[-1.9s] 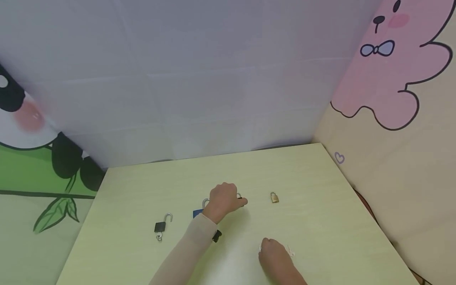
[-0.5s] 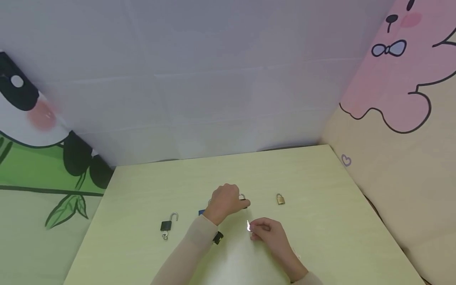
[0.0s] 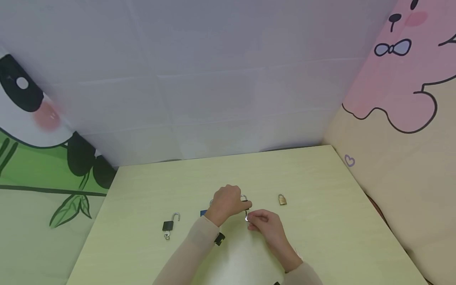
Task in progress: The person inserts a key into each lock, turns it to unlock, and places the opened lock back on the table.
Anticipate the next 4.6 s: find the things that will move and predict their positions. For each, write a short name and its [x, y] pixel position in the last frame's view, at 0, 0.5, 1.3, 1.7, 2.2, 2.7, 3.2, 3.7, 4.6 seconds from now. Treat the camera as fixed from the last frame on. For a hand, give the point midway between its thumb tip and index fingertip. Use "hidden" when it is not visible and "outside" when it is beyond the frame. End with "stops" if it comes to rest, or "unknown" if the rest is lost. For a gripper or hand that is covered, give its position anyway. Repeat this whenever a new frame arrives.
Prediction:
right hand: [242, 216] [241, 213] [238, 213] [235, 213] [233, 213] [232, 212] stops

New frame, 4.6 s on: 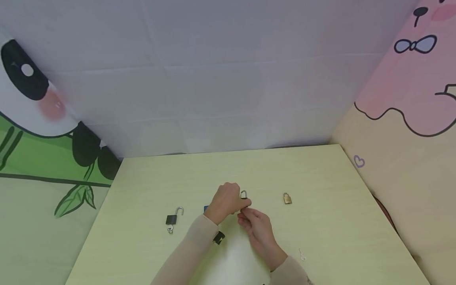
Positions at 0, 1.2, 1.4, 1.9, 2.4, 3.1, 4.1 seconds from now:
black padlock: [244, 199] [241, 209] [242, 209] [242, 209] [242, 208] [243, 204] [248, 205]
left hand: [235, 202] [232, 212] [232, 212] [232, 211] [232, 210] [233, 207] [239, 208]
right hand: [234, 209] [250, 211] [249, 210] [247, 214] [249, 211] [253, 211] [257, 219]

